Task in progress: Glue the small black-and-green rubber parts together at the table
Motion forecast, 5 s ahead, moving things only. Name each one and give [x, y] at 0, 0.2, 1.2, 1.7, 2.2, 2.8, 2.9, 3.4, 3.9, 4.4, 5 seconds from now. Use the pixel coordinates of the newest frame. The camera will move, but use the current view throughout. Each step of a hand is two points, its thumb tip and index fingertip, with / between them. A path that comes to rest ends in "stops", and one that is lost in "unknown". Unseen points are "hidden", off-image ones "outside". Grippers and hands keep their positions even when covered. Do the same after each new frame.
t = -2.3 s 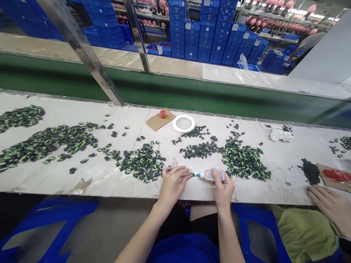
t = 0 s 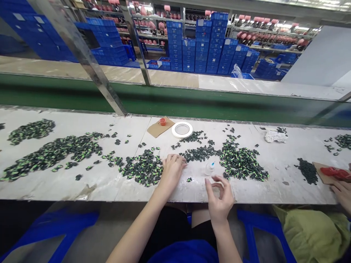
clear glue bottle with blue nozzle: [210, 169] [210, 169] [210, 169] [210, 169] [210, 169] [210, 169] [210, 169] [209, 170] [225, 179] [217, 179] [217, 179]
black-and-green rubber part: [189, 180] [190, 180] [192, 181] [193, 186] [195, 190] [213, 189] [232, 176] hidden hidden hidden hidden
small black rubber piece: hidden [196, 179] [194, 181] [195, 185] [197, 190] [214, 189] [233, 175] hidden hidden hidden hidden
black-and-green rubber part: hidden hidden hidden hidden hidden hidden hidden [169, 174] [196, 182] stops
left hand: [185, 164]/[188, 164] [190, 176]/[196, 175] [188, 181]/[193, 182] [191, 187]/[188, 171] [192, 193]/[190, 175] [191, 195]/[189, 184] [175, 183]/[175, 177] [170, 166]/[174, 170] [192, 181]/[194, 184] [195, 182]/[196, 178] [195, 183]/[196, 181]
right hand: [206, 180]/[213, 176] [198, 181]/[199, 177] [194, 182]/[193, 183] [198, 189]/[194, 186] [198, 193]/[198, 180] [217, 192]/[214, 187] [232, 180]/[232, 174] [203, 171]/[209, 168] [226, 177]/[226, 180] [218, 174]/[218, 183] [217, 174]/[218, 183]

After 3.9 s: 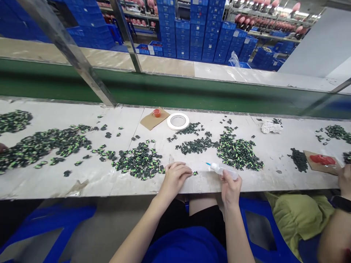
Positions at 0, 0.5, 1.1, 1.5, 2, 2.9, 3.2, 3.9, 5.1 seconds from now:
clear glue bottle with blue nozzle: [224, 170] [216, 170] [215, 171] [216, 171] [217, 171] [218, 161] [209, 156] stops
small black rubber piece: hidden hidden hidden hidden hidden hidden [179, 147] [198, 165] [199, 174]
left hand: [190, 173]/[193, 175] [194, 174]/[194, 170] [194, 174]/[194, 172] [194, 174]/[193, 172] [194, 174]/[194, 173] [179, 151]/[181, 150] [177, 148]/[181, 149] [196, 166]/[198, 164] [193, 174]/[198, 176]
right hand: [224, 168]/[224, 171] [217, 165]/[217, 174] [216, 165]/[216, 174] [216, 165]/[216, 174] [217, 165]/[218, 174] [210, 163]/[221, 160] [205, 161]/[220, 152] [200, 166]/[199, 167] [200, 176]/[197, 175]

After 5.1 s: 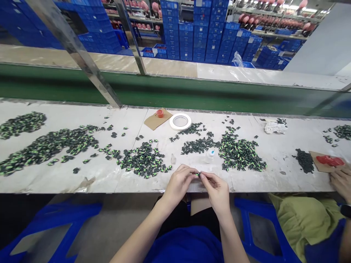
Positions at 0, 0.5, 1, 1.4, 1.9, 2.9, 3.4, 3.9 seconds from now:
left hand: [194, 173]/[199, 175] [198, 178]/[202, 175] [199, 180]/[202, 178] [200, 182]/[203, 181] [200, 178]/[201, 176] [197, 179]/[200, 178] [169, 167]/[173, 165] [187, 173]/[188, 173]
right hand: [200, 176]/[198, 175] [204, 180]/[201, 180] [205, 183]/[203, 177] [202, 179]/[206, 170] [202, 181]/[206, 170] [201, 182]/[203, 170] [221, 165]/[232, 155] [204, 164]/[210, 159]

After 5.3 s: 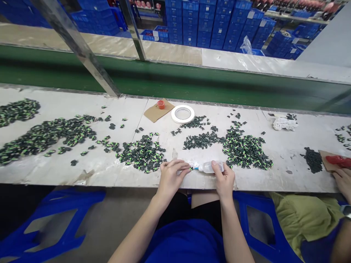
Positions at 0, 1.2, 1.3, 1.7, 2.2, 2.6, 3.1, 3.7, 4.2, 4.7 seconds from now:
clear glue bottle with blue nozzle: [211, 167] [211, 167] [211, 167] [213, 167] [218, 156] [212, 156] stops
black-and-green rubber part: [191, 168] [192, 168] [192, 168] [191, 168] [190, 169] [190, 169] [190, 169] [195, 169] [196, 172] [197, 174]
small black rubber piece: hidden hidden hidden hidden hidden [187, 151] [199, 168] [199, 168] [198, 170] [198, 174]
left hand: [188, 168]/[190, 168] [188, 169]/[190, 169] [189, 168]/[190, 168] [189, 169]/[190, 169] [183, 154]/[184, 153] [184, 151]/[188, 152] [191, 165]/[195, 159] [191, 170]/[194, 168] [194, 173]/[198, 172] [195, 177]/[198, 171]
right hand: [213, 162]/[216, 173] [213, 161]/[216, 174] [214, 162]/[216, 174] [215, 162]/[217, 174] [210, 160]/[222, 155] [208, 165]/[219, 159] [198, 170]/[199, 170] [201, 171]/[198, 167] [199, 175]/[195, 171] [199, 179]/[201, 166]

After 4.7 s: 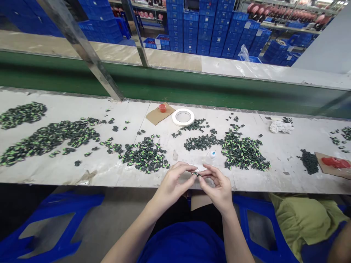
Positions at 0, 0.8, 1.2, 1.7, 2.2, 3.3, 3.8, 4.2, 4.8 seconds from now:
clear glue bottle with blue nozzle: [211, 157] [211, 157] [211, 157] [211, 159] [221, 168] [209, 166] stops
left hand: [194, 176]/[198, 171] [197, 180]/[195, 168] [159, 160]/[162, 159] [165, 160]/[168, 162] [188, 167]/[189, 168] stops
right hand: [199, 178]/[200, 166] [201, 183]/[201, 173] [236, 163]/[241, 158] [205, 160]/[211, 156] [222, 166]/[220, 168] [209, 160]/[209, 171] [210, 160]/[210, 170] [209, 160]/[209, 170] [210, 160]/[212, 173]

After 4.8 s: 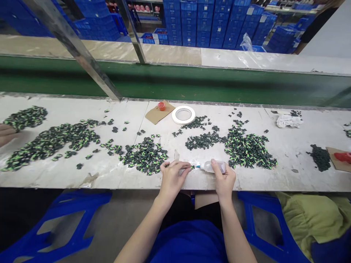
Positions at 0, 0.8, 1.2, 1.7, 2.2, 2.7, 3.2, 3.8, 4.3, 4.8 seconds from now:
clear glue bottle with blue nozzle: [213, 167] [217, 156] stops
black-and-green rubber part: [192, 167] [192, 167] [192, 167] [192, 167] [191, 167] [195, 172] [197, 180] [197, 182] [198, 184] [198, 181]
small black rubber piece: hidden hidden [188, 146] [200, 172] [202, 172] [199, 173] [199, 178] [199, 181] [201, 185] [201, 182]
left hand: [189, 167]/[190, 167] [187, 147]/[188, 144] [187, 146]/[187, 147] [198, 173]/[201, 174] [189, 168]/[192, 164] [191, 171]/[195, 171] [193, 178]/[199, 180] [194, 183]/[191, 168] [195, 187]/[194, 171] [193, 183]/[193, 174]
right hand: [213, 160]/[215, 173] [209, 158]/[221, 150] [212, 172]/[221, 169] [200, 174]/[198, 170] [203, 174]/[202, 170] [202, 175]/[200, 174] [201, 181]/[200, 180] [202, 183]/[202, 181] [202, 187]/[206, 172] [203, 184]/[199, 181]

